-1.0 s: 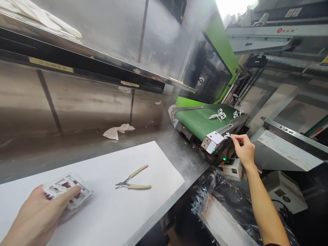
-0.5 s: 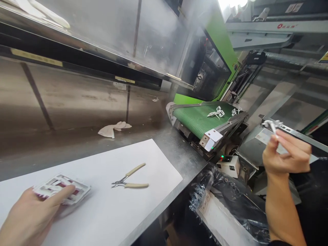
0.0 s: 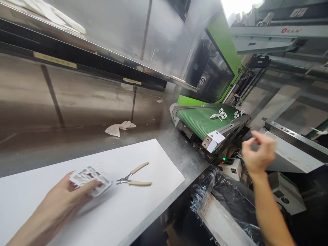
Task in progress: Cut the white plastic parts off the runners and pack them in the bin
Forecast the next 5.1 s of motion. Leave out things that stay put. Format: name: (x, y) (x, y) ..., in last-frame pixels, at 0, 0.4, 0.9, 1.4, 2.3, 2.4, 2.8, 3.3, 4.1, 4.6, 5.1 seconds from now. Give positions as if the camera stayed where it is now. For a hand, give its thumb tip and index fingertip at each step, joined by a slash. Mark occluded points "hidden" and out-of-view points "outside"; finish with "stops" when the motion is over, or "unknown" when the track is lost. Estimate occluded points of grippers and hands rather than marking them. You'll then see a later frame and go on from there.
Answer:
stack of white plastic parts: (91, 181) (99, 183) (108, 191) (109, 187) (128, 222) outside hidden hidden hidden outside outside
left hand: (107, 180)/(100, 171) (114, 181)/(111, 173) (121, 192)/(122, 180) (121, 189)/(124, 174) (137, 232)/(140, 213) outside unknown
right hand: (251, 140)/(254, 132) (177, 170)/(167, 168) (117, 203)/(124, 172) (114, 199)/(120, 177) (124, 243)/(127, 240) outside unknown

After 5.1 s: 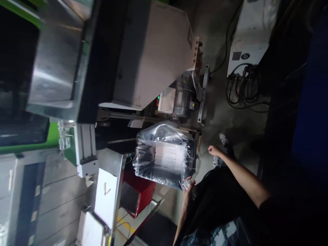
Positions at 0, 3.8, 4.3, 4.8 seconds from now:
stack of white plastic parts: (188, 184) hidden (215, 117) (198, 115)
left hand: (193, 180)/(189, 177) (223, 114)/(223, 116) unknown

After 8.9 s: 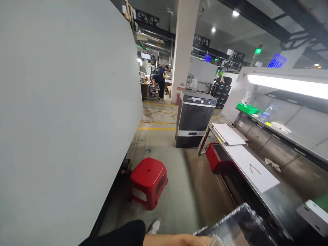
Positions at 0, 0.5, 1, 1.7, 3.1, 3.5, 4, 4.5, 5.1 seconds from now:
stack of white plastic parts: hidden (186, 175) (187, 156) (201, 147) (236, 212) (233, 241) (219, 235) (221, 232) (222, 232)

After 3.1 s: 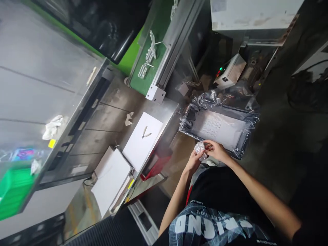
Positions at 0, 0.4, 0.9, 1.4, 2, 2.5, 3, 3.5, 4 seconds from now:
stack of white plastic parts: (200, 150) (213, 139) (208, 136) (205, 136) (205, 135) (206, 130) (208, 129) (209, 130) (208, 134)
left hand: (204, 151)/(206, 145) (218, 138)/(217, 139) (210, 137)/(209, 138) (208, 138)/(206, 137) (208, 137)/(206, 136) (208, 129)/(208, 131) (208, 126)/(210, 127) (210, 126)/(212, 128) (211, 129)/(212, 132)
right hand: (204, 152)/(202, 143) (218, 142)/(217, 137) (222, 136)/(219, 136) (224, 139)/(223, 134) (223, 143)/(221, 139) (220, 144)/(219, 141) (217, 143)/(216, 142) (215, 137)/(216, 136) (214, 131)/(216, 130)

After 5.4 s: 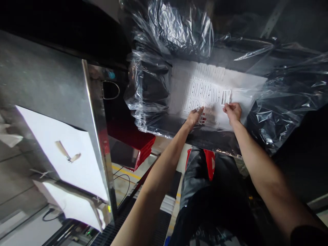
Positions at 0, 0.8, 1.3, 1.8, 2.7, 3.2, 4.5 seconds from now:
white plastic frame part: (226, 98) (227, 92) (228, 88) hidden hidden hidden hidden

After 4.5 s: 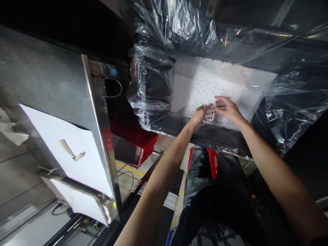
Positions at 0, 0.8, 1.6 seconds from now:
right hand: (214, 107)/(216, 99) (232, 118)/(242, 112) (224, 111)/(229, 110)

